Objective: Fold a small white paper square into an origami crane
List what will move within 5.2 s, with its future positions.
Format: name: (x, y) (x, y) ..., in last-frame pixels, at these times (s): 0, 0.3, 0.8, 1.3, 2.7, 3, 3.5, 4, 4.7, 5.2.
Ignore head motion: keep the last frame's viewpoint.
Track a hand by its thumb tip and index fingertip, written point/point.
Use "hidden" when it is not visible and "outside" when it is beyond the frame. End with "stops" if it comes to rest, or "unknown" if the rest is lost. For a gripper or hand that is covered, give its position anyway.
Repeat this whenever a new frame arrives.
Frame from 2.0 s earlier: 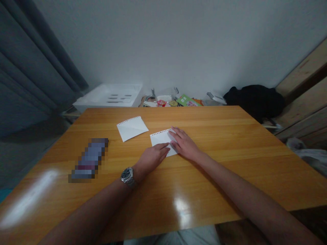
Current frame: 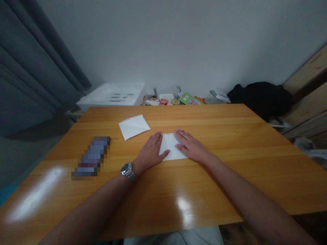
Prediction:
left hand: (169, 152)/(163, 136) (169, 151)/(165, 135) (170, 160)/(169, 141) (169, 163)/(169, 143) (167, 155)/(171, 148) (166, 149)/(168, 146) (165, 146)/(167, 139) (165, 145)/(167, 139) (163, 145)/(164, 140) (161, 142)/(163, 138)
right hand: (176, 146)/(175, 133) (175, 154)/(170, 139) (175, 156)/(170, 141) (176, 160)/(171, 147) (181, 151)/(179, 152) (180, 148)/(176, 144) (179, 144)/(176, 139) (178, 143)/(175, 137) stops

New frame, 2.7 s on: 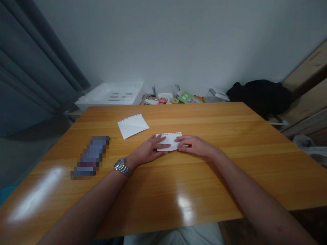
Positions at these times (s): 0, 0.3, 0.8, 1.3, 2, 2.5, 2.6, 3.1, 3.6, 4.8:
white perforated paper sheet: (170, 142) (170, 142) (170, 142) (169, 142) (168, 143) (168, 143) (168, 143) (168, 142) (168, 142) (172, 149)
left hand: (166, 153)/(170, 147) (165, 148)/(167, 145) (164, 144)/(166, 138) (164, 144)/(166, 138) (163, 144)/(163, 139) (160, 141)/(162, 137) (161, 140)/(162, 136) (160, 139)/(160, 136) (161, 139)/(161, 136) (166, 144)/(168, 141)
right hand: (180, 149)/(178, 151) (179, 146)/(175, 143) (178, 143)/(175, 138) (177, 142)/(174, 136) (176, 142)/(174, 134) (176, 142)/(176, 135) (176, 142)/(175, 135) (177, 140)/(176, 137) (177, 140)/(176, 137) (175, 144)/(173, 143)

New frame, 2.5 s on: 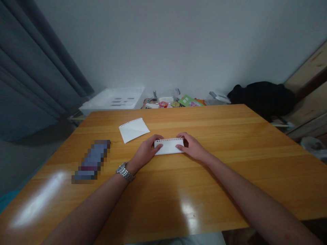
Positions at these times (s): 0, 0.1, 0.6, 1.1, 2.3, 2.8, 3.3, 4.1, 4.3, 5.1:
white perforated paper sheet: (169, 146) (170, 146) (169, 146) (170, 146) (173, 153) (172, 153) (173, 152) (172, 152) (173, 152) (174, 146)
left hand: (161, 145)/(163, 140) (162, 144)/(163, 140) (161, 143)/(161, 139) (162, 142)/(162, 140) (167, 148)/(169, 145) (168, 148)/(169, 145) (167, 147)/(167, 142) (166, 146)/(167, 143) (166, 146)/(167, 143) (165, 141)/(164, 139)
right hand: (178, 146)/(177, 138) (178, 145)/(177, 139) (178, 143)/(177, 141) (178, 143)/(178, 141) (176, 147)/(174, 147) (176, 148)/(174, 148) (176, 147)/(175, 149) (176, 147)/(174, 148) (176, 147)/(174, 148) (178, 141)/(177, 143)

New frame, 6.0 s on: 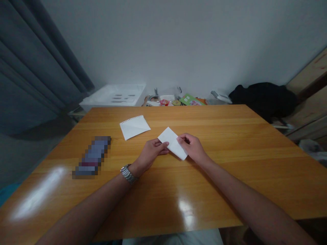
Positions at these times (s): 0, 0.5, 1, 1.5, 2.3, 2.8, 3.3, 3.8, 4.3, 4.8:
left hand: (170, 143)/(170, 142) (166, 141)/(166, 142) (163, 138)/(165, 140) (164, 137)/(164, 139) (161, 136)/(161, 140) (161, 135)/(161, 138) (161, 134)/(161, 140) (167, 140)/(165, 144) stops
right hand: (178, 139)/(177, 141) (176, 140)/(176, 142) (175, 144)/(176, 145) (176, 145)/(177, 146) (174, 145)/(176, 147) (174, 146)/(176, 148) (173, 146)/(175, 147) (175, 142)/(177, 144) stops

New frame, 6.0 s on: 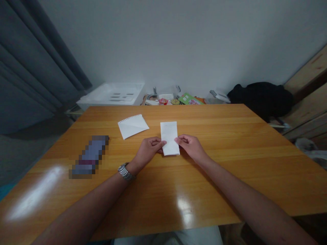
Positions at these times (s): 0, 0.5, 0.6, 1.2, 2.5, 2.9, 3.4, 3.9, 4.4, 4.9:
white perforated paper sheet: (170, 138) (168, 136) (170, 135) (169, 135) (171, 132) (171, 133) (166, 140) (166, 144) (171, 144) (172, 142)
left hand: (167, 142)/(165, 145) (166, 139)/(163, 144) (167, 140)/(165, 145) (168, 143)/(165, 146) (169, 144)/(168, 150) (167, 141)/(165, 151) (161, 136)/(161, 140) (159, 134)/(158, 138) (160, 142)/(156, 147) (167, 153)/(171, 150)
right hand: (175, 139)/(175, 142) (174, 141)/(174, 145) (175, 140)/(174, 144) (175, 139)/(175, 143) (176, 139)/(176, 142) (175, 140)/(176, 144) (173, 146)/(174, 150) (173, 149)/(175, 153) (179, 141)/(177, 144) (180, 138)/(177, 139)

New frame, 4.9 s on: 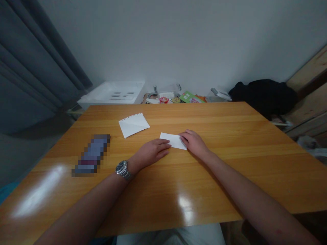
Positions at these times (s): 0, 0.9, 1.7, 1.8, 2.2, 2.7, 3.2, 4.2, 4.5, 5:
white perforated paper sheet: (173, 141) (169, 135) (169, 134) (169, 134) (169, 134) (169, 134) (171, 142) (170, 141) (170, 140) (171, 143)
left hand: (168, 152)/(172, 148) (168, 155)/(169, 140) (168, 151)/(166, 139) (169, 152)/(167, 141) (167, 151)/(166, 141) (169, 151)/(169, 140) (168, 151)/(169, 142) (168, 151)/(168, 147) (168, 152)/(169, 146) (166, 147)/(166, 148)
right hand: (181, 137)/(178, 137) (172, 153)/(169, 139) (171, 153)/(169, 139) (170, 153)/(168, 139) (180, 150)/(180, 137) (179, 146)/(178, 138) (179, 145)/(174, 137) (177, 153)/(171, 147) (176, 148)/(172, 148) (176, 143)/(176, 144)

